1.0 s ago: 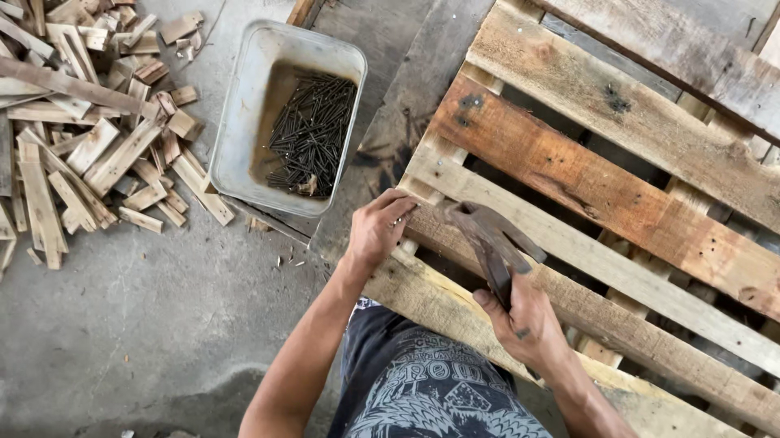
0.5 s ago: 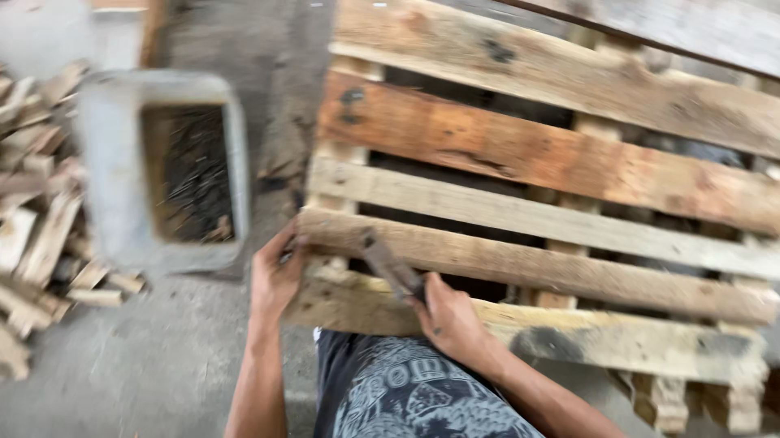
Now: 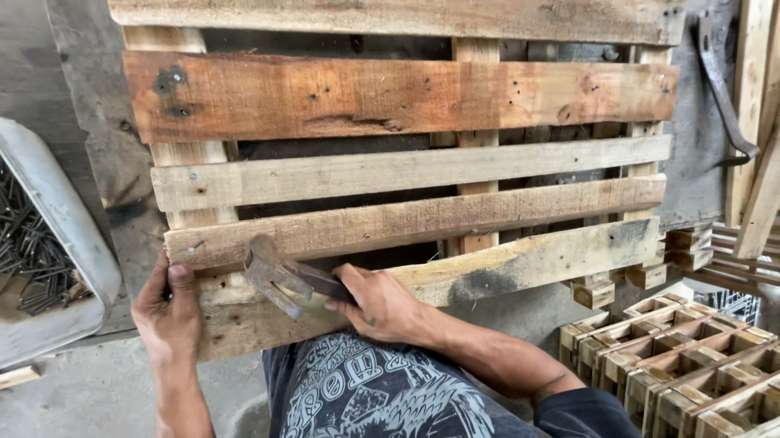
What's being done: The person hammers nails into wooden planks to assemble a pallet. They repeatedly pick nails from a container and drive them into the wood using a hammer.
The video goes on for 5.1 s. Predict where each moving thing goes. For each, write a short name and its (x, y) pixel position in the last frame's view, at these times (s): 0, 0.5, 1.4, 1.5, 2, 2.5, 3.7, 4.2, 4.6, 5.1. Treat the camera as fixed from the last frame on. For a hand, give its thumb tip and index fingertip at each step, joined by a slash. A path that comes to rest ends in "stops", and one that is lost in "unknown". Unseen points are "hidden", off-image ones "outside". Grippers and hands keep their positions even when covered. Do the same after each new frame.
claw hammer: (305, 280) (326, 269) (432, 299) (339, 333) (414, 275) (407, 267) (333, 218) (331, 208) (334, 210) (329, 221)
small bunch of nails: (171, 277) (171, 276) (186, 249) (189, 245) (186, 248) (188, 245) (169, 270) (129, 351) (166, 262) (171, 298)
left hand: (184, 266)/(166, 248) (183, 249)/(187, 243) (190, 230)/(198, 218) (196, 227)/(190, 219) (194, 231)/(153, 222) (195, 228)/(157, 220) (145, 257)/(143, 235) (106, 339)/(99, 327) (175, 256)/(152, 259) (175, 281)/(166, 271)
right hand: (333, 305)/(345, 288) (347, 298)/(357, 281) (385, 302)/(359, 290) (324, 322)/(309, 324) (430, 276)/(416, 269) (434, 287)/(425, 250) (333, 255)/(350, 240) (334, 248)/(354, 239) (336, 249)/(355, 241) (326, 262)/(345, 239)

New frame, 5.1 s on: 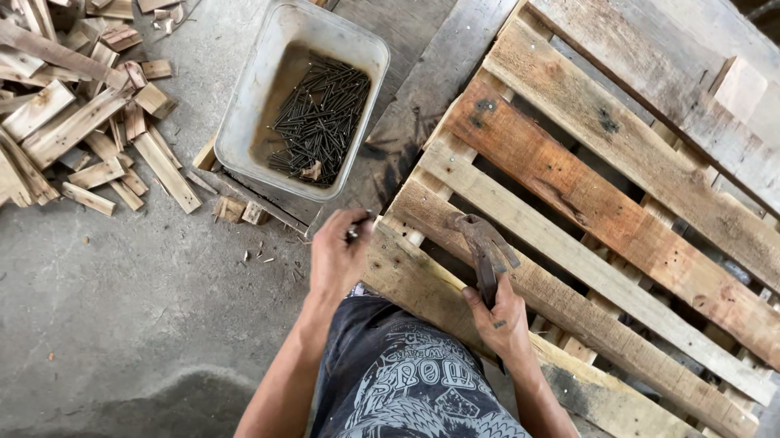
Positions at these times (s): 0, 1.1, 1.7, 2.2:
claw hammer: (487, 262) (502, 243) (544, 226) (622, 259)
small bunch of nails: (355, 232) (398, 218) hidden hidden
left hand: (370, 223)/(366, 214) (411, 208)/(410, 200) (398, 219)/(382, 212) (396, 221)/(385, 210)
right hand: (465, 288)/(485, 283) (482, 274)/(493, 252) (505, 264)/(506, 262) (532, 272)/(536, 255)

